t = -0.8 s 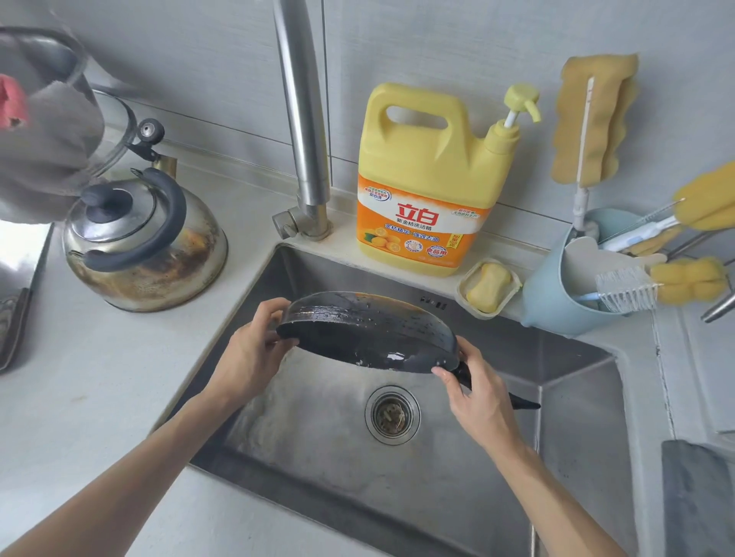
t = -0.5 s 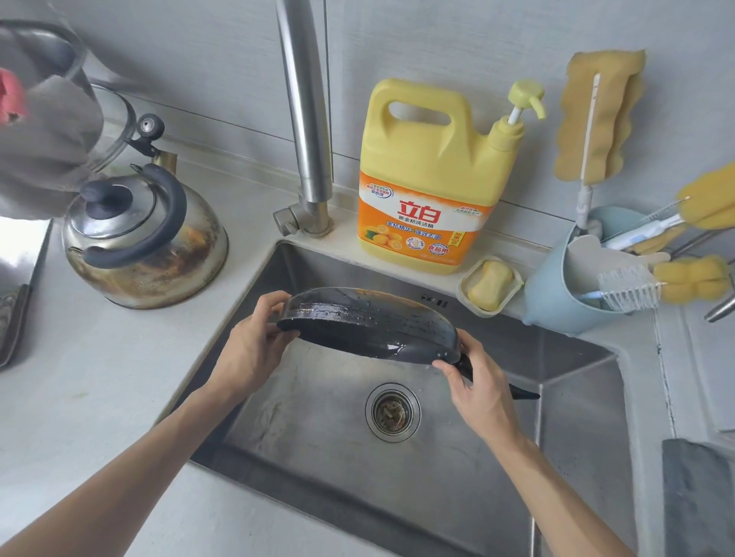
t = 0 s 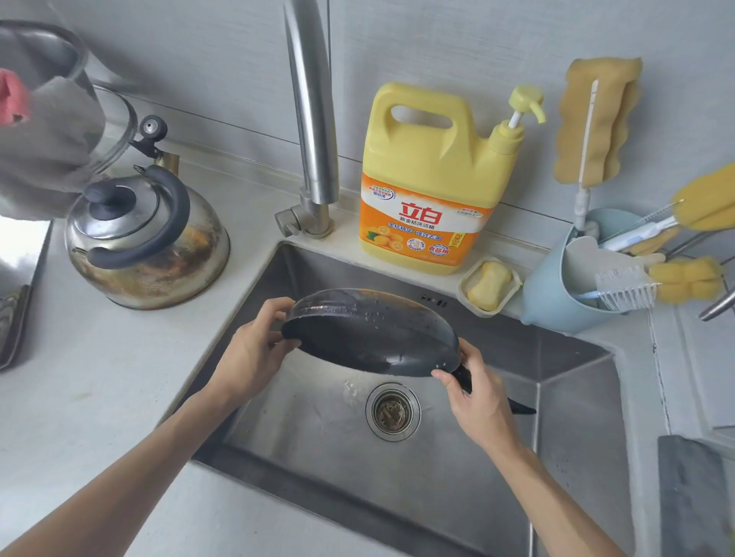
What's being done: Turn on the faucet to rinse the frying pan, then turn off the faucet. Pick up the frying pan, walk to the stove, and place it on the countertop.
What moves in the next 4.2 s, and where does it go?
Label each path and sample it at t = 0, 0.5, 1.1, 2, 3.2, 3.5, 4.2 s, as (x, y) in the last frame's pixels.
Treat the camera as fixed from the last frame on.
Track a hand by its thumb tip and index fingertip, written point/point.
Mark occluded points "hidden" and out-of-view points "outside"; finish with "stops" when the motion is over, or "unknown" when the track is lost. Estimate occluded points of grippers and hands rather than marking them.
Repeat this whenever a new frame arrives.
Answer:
black frying pan: (371, 334) (363, 358) (363, 358) outside hidden hidden hidden
left hand: (293, 340)/(296, 310) (283, 349)/(295, 319) (224, 341)/(241, 270) outside/(727, 439) unknown
right hand: (437, 372)/(446, 340) (433, 387)/(430, 372) (511, 385)/(507, 393) unknown

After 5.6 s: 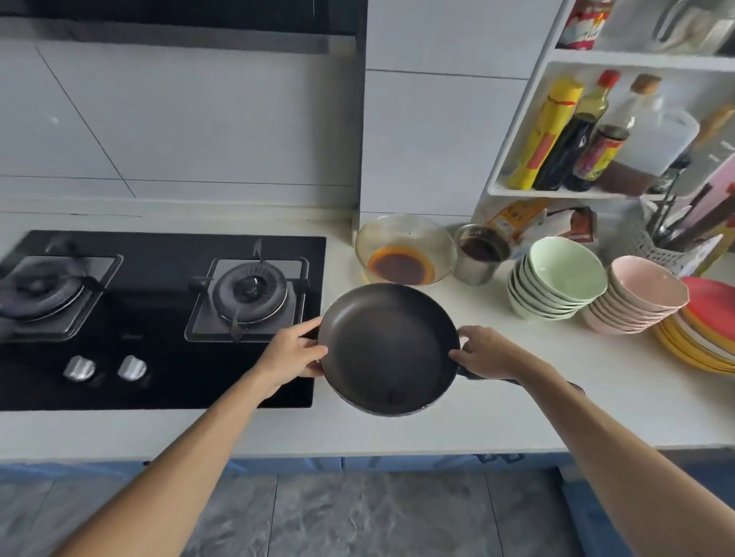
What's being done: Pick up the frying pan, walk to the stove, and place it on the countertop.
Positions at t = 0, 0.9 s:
black frying pan: (388, 349) (384, 375)
left hand: (324, 351)/(322, 317) (326, 375)/(322, 344)
right hand: (456, 350)/(454, 347) (447, 378)/(443, 370)

